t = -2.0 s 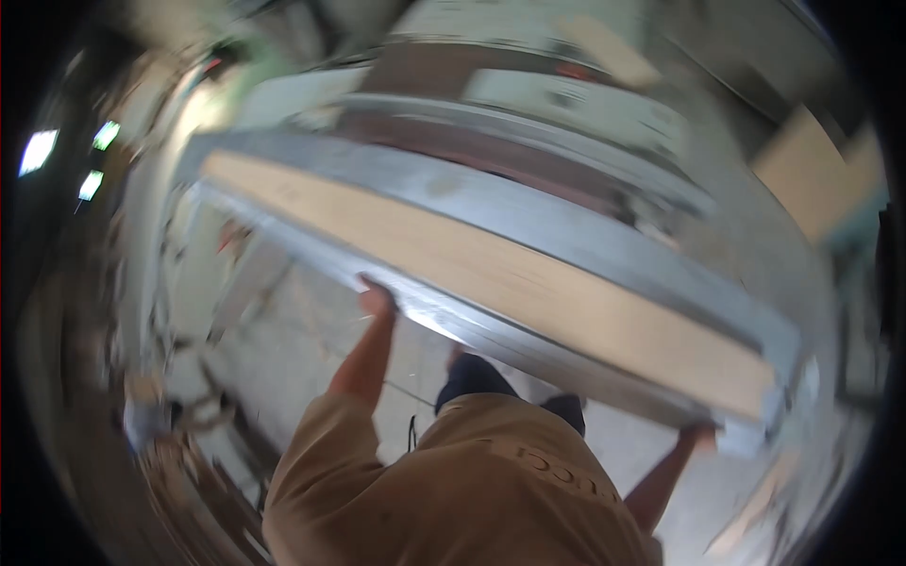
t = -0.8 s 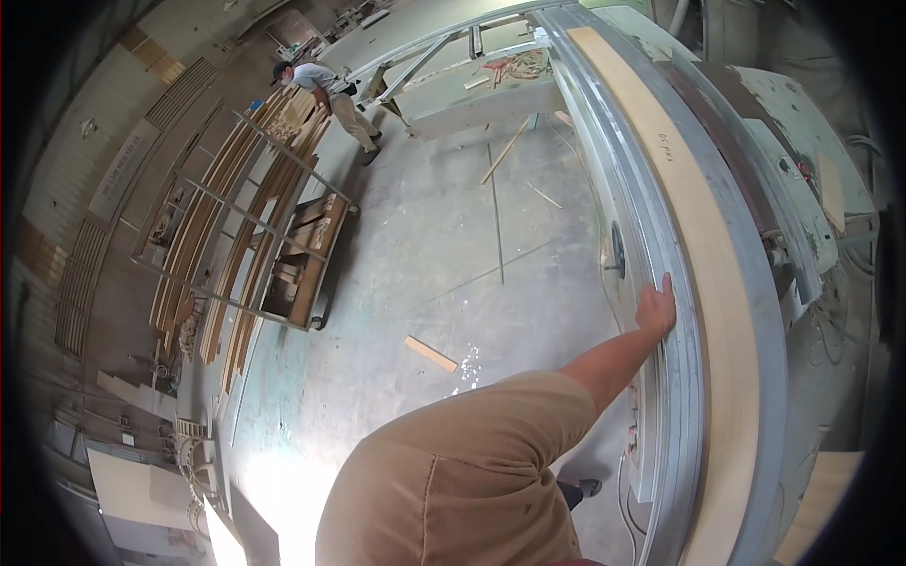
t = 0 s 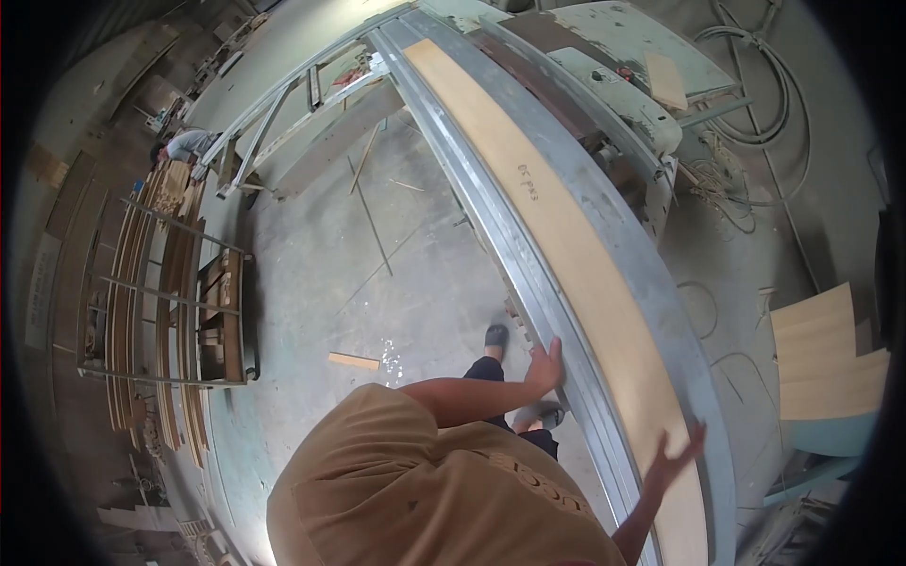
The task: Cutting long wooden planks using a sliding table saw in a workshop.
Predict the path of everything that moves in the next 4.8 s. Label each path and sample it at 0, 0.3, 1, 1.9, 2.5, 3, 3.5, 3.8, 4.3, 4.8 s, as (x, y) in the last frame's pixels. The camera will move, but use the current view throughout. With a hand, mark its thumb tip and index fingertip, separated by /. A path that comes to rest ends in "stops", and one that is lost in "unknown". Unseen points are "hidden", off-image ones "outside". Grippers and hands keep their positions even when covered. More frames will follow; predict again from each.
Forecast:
long wooden plank with green-striped underside: (583, 269) (553, 224) (528, 196) (516, 122) (511, 81) (516, 66) (512, 63) (514, 57) (517, 50) (494, 35)
metal sliding saw table with crosscut fence: (535, 283) (510, 236) (487, 222) (481, 189) stops
left hand: (557, 339)/(545, 346) (483, 262)/(485, 267) (442, 130)/(442, 157) (437, 113)/(429, 130) (468, 24)/(446, 22) (477, 11)/(455, 10) (476, 9)/(454, 9) (476, 6)/(454, 7) (479, 6)/(465, 2) unknown
right hand: (668, 433)/(699, 423) (601, 407)/(645, 361) (602, 417)/(652, 363) (625, 317)/(654, 257) (604, 243)/(631, 190) (607, 204)/(635, 158) (606, 194)/(632, 147) (550, 120)/(573, 87) (477, 39)/(480, 21) (475, 36)/(480, 22)

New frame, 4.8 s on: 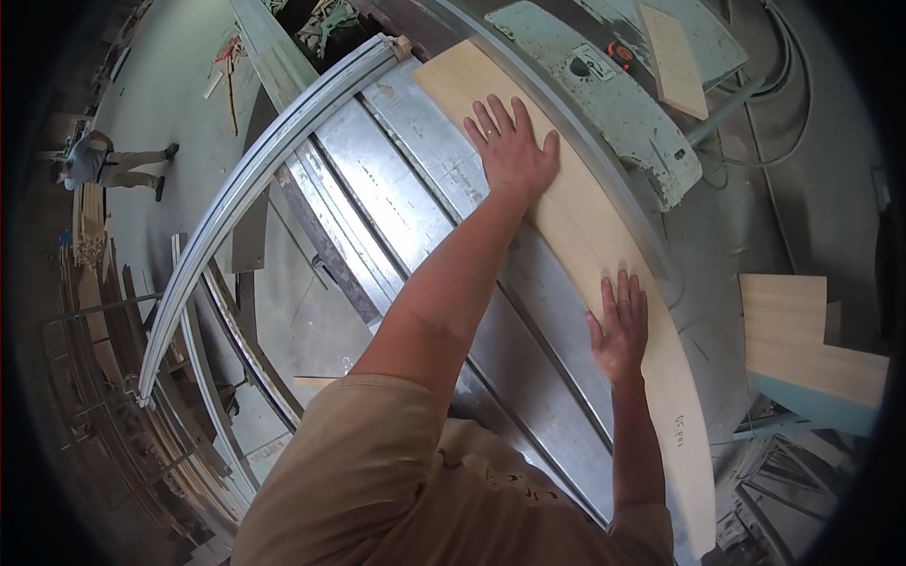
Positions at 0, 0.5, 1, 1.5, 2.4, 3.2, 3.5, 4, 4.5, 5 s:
long wooden plank with green-striped underside: (595, 241) (597, 246) (601, 252) (600, 251) (587, 227) (584, 221) (594, 238) (602, 253) (602, 268) (561, 343)

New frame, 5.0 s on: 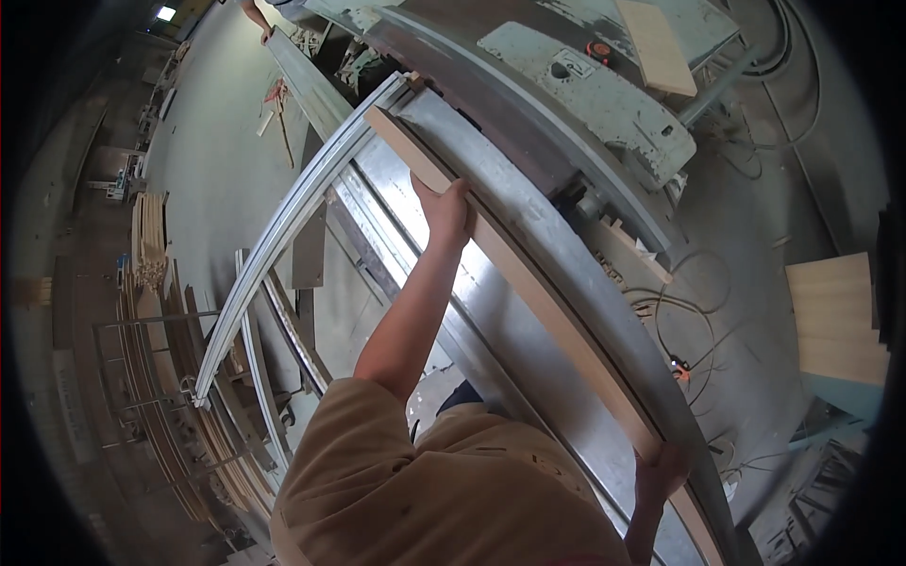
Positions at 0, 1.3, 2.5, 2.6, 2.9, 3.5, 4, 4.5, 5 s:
long wooden plank with green-striped underside: (545, 304) (532, 326) (650, 493) (656, 498) (686, 536) (711, 560) outside outside (696, 399)
left hand: (465, 181)/(425, 160) (430, 228)/(414, 211) (616, 436)/(648, 408) (620, 446)/(653, 421) (646, 517)/(681, 505) (688, 563)/(720, 553) outside outside outside
right hand: (637, 451)/(664, 444) (609, 474)/(630, 446) (583, 525)/(609, 521) (584, 535)/(609, 531) outside outside outside outside outside

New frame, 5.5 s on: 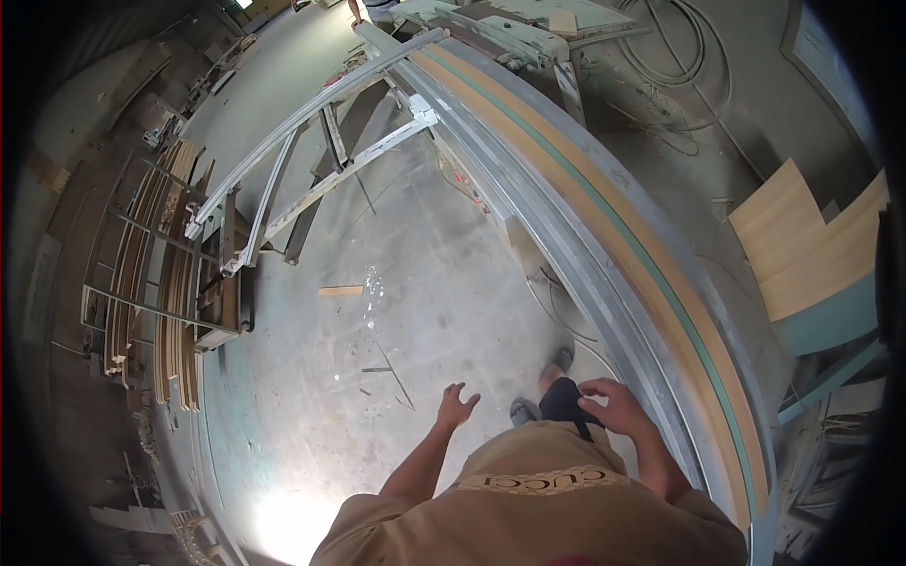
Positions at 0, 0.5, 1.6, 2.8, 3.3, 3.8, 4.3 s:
long wooden plank with green-striped underside: (637, 248) (600, 254) (633, 353) (638, 341) (647, 341) (598, 271) (570, 218)
left hand: (479, 396)/(461, 382) (501, 279)/(485, 262) (651, 346)/(700, 317) (660, 355)/(709, 331) (666, 348)/(713, 332) (669, 371)/(720, 354) (627, 304)/(675, 266)
right hand: (582, 403)/(581, 387) (612, 268)/(615, 255) (720, 483)/(716, 489) (716, 479)/(712, 486) (731, 456)/(751, 451) (714, 408)/(735, 391) (678, 362)/(708, 329)

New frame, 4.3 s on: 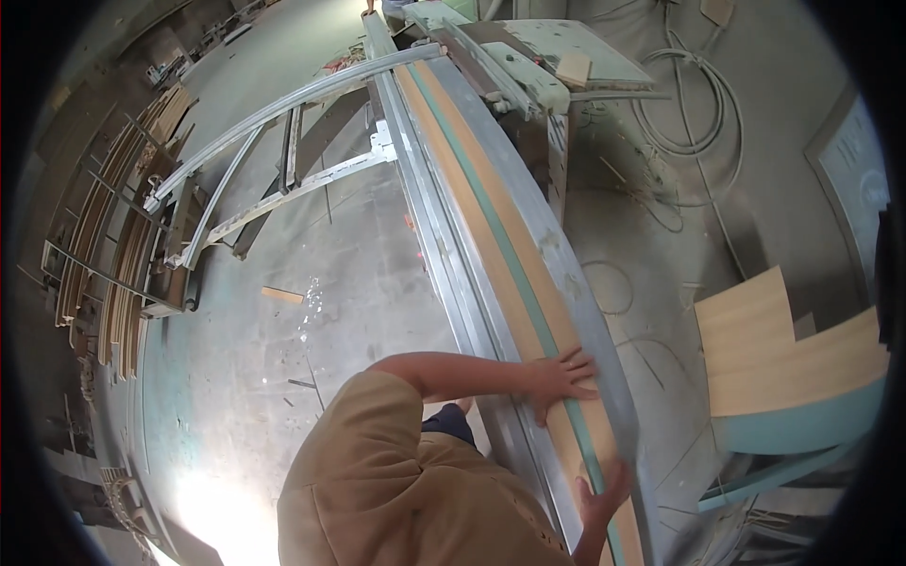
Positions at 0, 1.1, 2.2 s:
long wooden plank with green-striped underside: (521, 283) (521, 311) (534, 497)
left hand: (537, 425)/(601, 400) (530, 459)/(601, 458) (476, 498)/(510, 499)
right hand: (578, 484)/(620, 462) (563, 538)/(612, 509) outside

